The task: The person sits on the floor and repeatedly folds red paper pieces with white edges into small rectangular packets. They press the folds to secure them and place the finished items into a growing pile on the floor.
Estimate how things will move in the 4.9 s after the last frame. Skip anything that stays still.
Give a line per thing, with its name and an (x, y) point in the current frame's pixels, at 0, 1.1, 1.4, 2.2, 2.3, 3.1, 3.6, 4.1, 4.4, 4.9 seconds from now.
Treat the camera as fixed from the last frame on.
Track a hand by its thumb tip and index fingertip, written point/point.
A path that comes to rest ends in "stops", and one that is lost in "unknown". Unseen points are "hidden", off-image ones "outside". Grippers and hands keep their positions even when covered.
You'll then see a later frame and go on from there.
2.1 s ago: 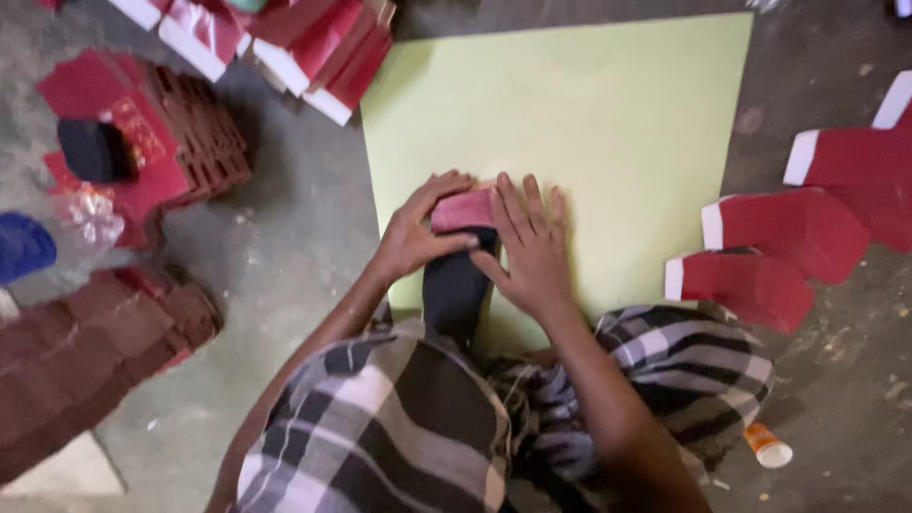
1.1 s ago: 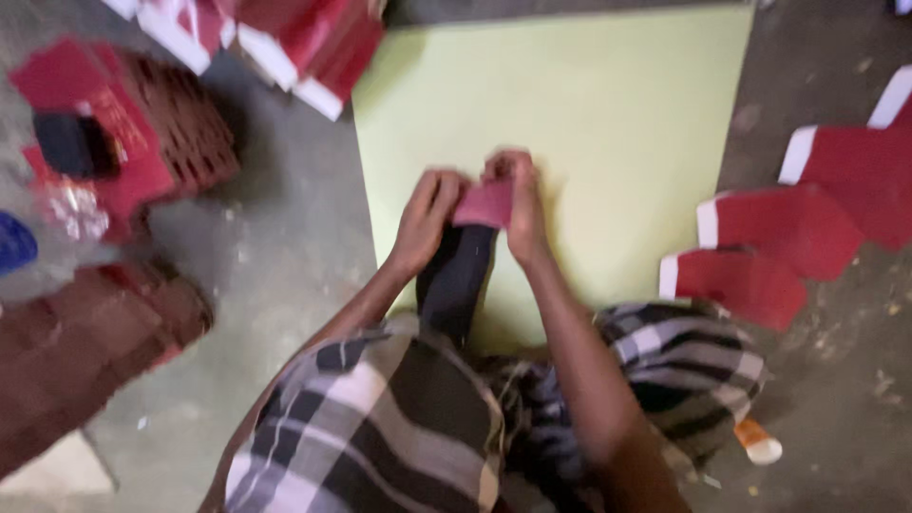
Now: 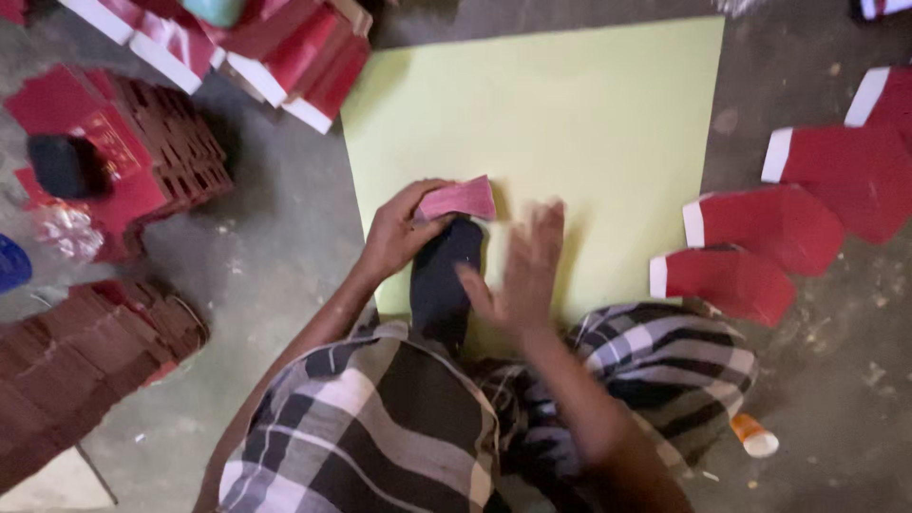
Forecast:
stack of red paper packets with white edge: (459, 200) (466, 199) (460, 203) (450, 166) (467, 178) (466, 236) (443, 212) outside (503, 10) outside
left hand: (451, 215)/(443, 176) (435, 188)/(441, 189) (451, 229)/(444, 188) (447, 182)/(426, 159) (463, 205)/(453, 180) (447, 256)/(450, 210) (420, 225)/(413, 193) (399, 253)/(399, 219) (398, 252)/(398, 218) (401, 263)/(403, 222)
right hand: (457, 262)/(494, 196) (501, 180)/(469, 181) (520, 185)/(467, 180) (483, 227)/(517, 173) (501, 228)/(570, 172) (488, 253)/(552, 180) (468, 233)/(480, 198) (526, 35)/(532, 9) (515, 30)/(515, 2) outside

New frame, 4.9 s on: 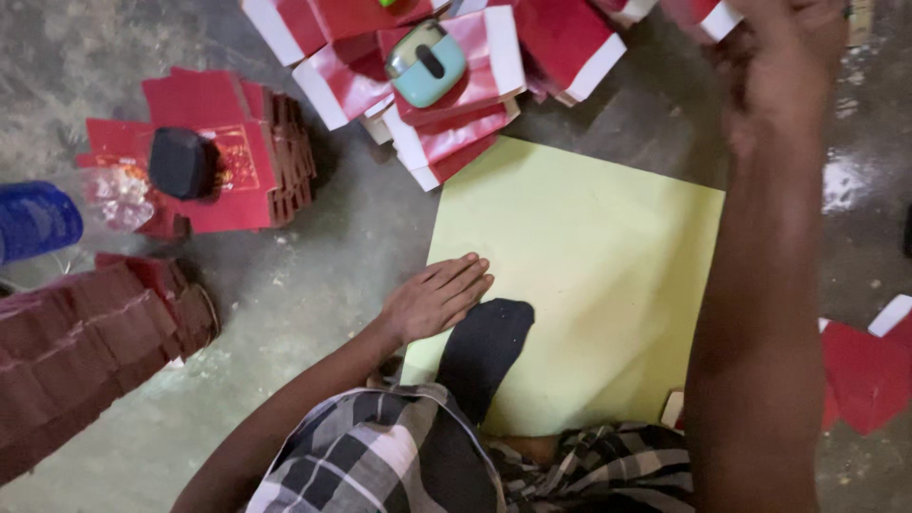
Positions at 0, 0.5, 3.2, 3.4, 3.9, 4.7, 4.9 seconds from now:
stack of red paper packets with white edge: (701, 14) (555, 226) hidden hidden outside stops
left hand: (464, 308)/(489, 275) (513, 287)/(509, 241) unknown
right hand: outside (585, 261)/(594, 241) (578, 287)/(574, 272) (570, 346)/(570, 328) (668, 431)/(671, 415) (880, 489)/(866, 482) unknown

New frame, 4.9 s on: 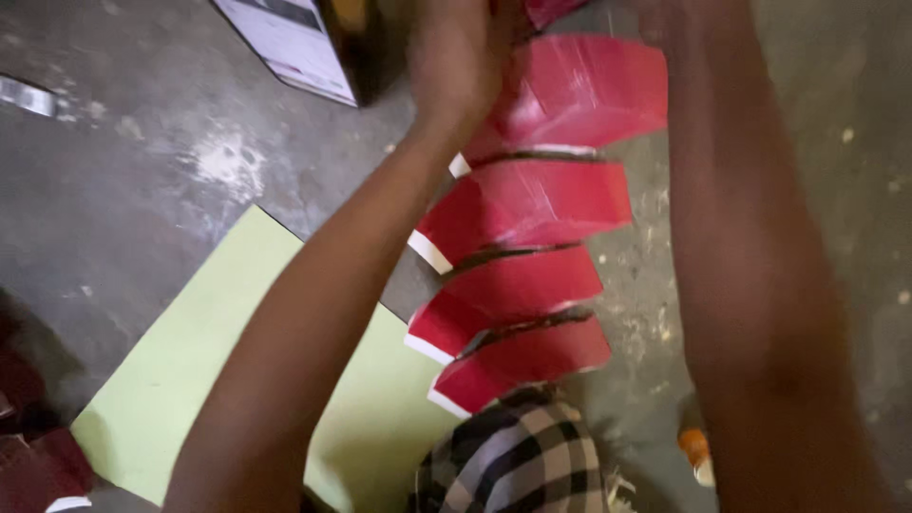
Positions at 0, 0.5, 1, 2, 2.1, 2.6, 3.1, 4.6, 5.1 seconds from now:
stack of red paper packets with white edge: (559, 9) outside outside outside outside outside outside outside outside
left hand: (521, 11)/(504, 7) (315, 470)/(197, 399) outside outside/(150, 506) outside/(199, 509) outside outside outside outside

